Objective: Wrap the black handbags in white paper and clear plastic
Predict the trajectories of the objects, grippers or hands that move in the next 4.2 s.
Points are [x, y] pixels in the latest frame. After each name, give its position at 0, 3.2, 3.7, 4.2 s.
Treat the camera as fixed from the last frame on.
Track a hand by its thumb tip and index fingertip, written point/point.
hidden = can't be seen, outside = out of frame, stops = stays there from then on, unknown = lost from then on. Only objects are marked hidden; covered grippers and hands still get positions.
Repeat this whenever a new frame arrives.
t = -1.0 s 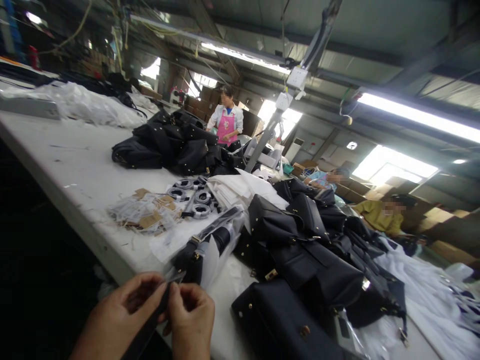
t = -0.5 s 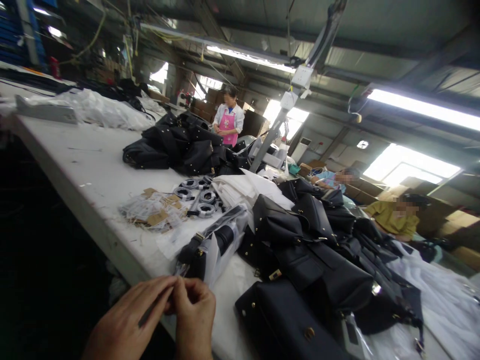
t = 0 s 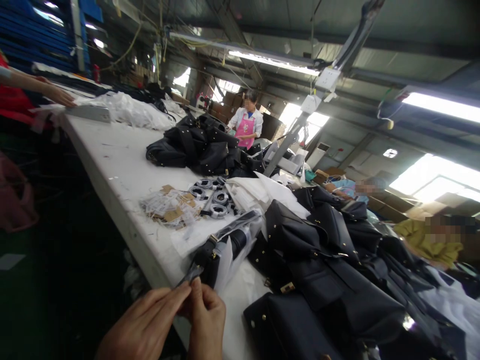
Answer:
black handbag strap with gold hardware: [205, 262] hidden hidden [206, 275]
clear plastic sleeve: [189, 278] hidden hidden [178, 316]
right hand: [196, 278]/[179, 291] outside outside outside

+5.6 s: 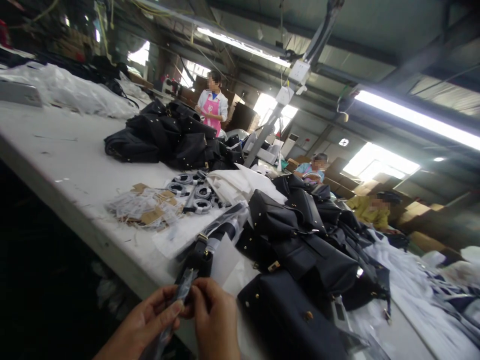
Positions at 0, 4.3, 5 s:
black handbag strap with gold hardware: [198, 258] hidden [219, 309]
clear plastic sleeve: [173, 310] hidden [235, 274]
right hand: [195, 288]/[187, 294] outside unknown

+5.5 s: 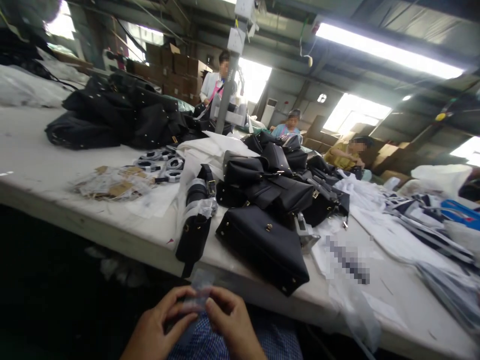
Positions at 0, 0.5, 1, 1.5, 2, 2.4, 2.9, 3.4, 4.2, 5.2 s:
black handbag strap with gold hardware: [193, 238] [193, 238] [191, 237] [198, 237] [194, 239] [190, 238] [191, 237] [194, 225] [190, 226] [184, 227]
clear plastic sleeve: [199, 209] [199, 209] [198, 209] [206, 210] [202, 209] [196, 209] [197, 210] [197, 210] [195, 207] [190, 206]
clear plastic sleeve: [197, 298] [182, 303] [166, 311] [156, 324] [157, 327] [162, 317] [177, 288] [183, 261] [173, 268] [171, 259]
left hand: [197, 313]/[193, 296] [181, 294]/[184, 291] [166, 307]/[160, 317] [162, 313]/[163, 304] [166, 311]/[167, 301] [168, 298]/[173, 290] [179, 268]/[181, 262] [181, 244]/[182, 241] [181, 229]/[176, 227] [174, 255]/[184, 242]
right hand: [207, 299]/[198, 293] [200, 272]/[199, 259] [183, 271]/[185, 270] [182, 271]/[189, 286] [179, 273]/[185, 287] [176, 275]/[180, 286] [189, 271]/[186, 262] [189, 249]/[190, 252] [186, 237]/[183, 244] [185, 231]/[181, 250]

